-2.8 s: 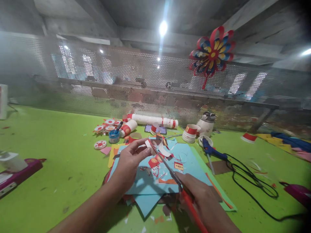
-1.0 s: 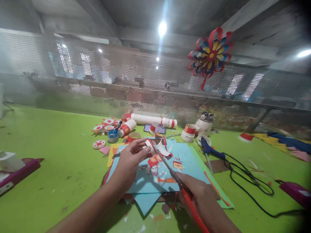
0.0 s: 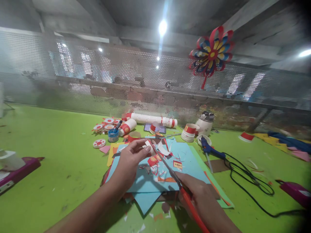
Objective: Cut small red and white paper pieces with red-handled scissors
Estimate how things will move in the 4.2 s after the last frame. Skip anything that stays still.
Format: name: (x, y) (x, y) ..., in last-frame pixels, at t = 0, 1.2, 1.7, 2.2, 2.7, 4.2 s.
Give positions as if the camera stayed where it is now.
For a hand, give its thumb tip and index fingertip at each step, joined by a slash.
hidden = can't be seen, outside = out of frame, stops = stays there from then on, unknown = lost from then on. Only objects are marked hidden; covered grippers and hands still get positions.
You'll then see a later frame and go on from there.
right hand: (174, 190)/(167, 188) (178, 191)/(165, 180) stops

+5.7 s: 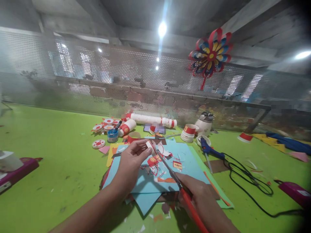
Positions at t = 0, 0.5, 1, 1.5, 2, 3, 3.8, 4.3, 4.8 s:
red-handled scissors: (178, 182) (177, 181) (177, 182) (177, 182) (182, 172) (182, 165) (179, 165) stops
small red and white paper cup base: (150, 147) (149, 147) (150, 147) (150, 147) (148, 144) (153, 151) (162, 161) (163, 160) (160, 161)
left hand: (152, 148)/(149, 143) (151, 148)/(148, 143) (152, 149)/(149, 143) (152, 148)/(148, 142) (151, 148)/(147, 138) (151, 147)/(156, 142) (166, 175)/(167, 150) (164, 172)/(165, 152) (166, 171)/(165, 152)
right hand: (177, 191)/(164, 183) (177, 191)/(167, 182) (176, 191)/(167, 182) (178, 191)/(166, 181) (186, 181)/(174, 168) (179, 167)/(179, 162) stops

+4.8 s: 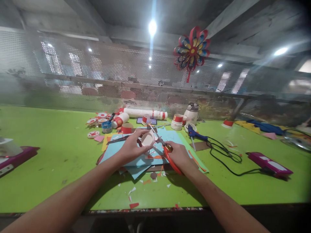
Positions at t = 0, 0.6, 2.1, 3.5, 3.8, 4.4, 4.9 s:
red-handled scissors: (165, 145) (165, 147) (172, 150) (169, 156) stops
small red and white paper cup base: (148, 139) (148, 140) (138, 125) (141, 128) stops
left hand: (152, 145)/(152, 132) (153, 144)/(153, 136) (135, 125)/(140, 118) (141, 132)/(147, 125) (141, 134)/(147, 124) (141, 133)/(145, 125) (140, 133)/(145, 126)

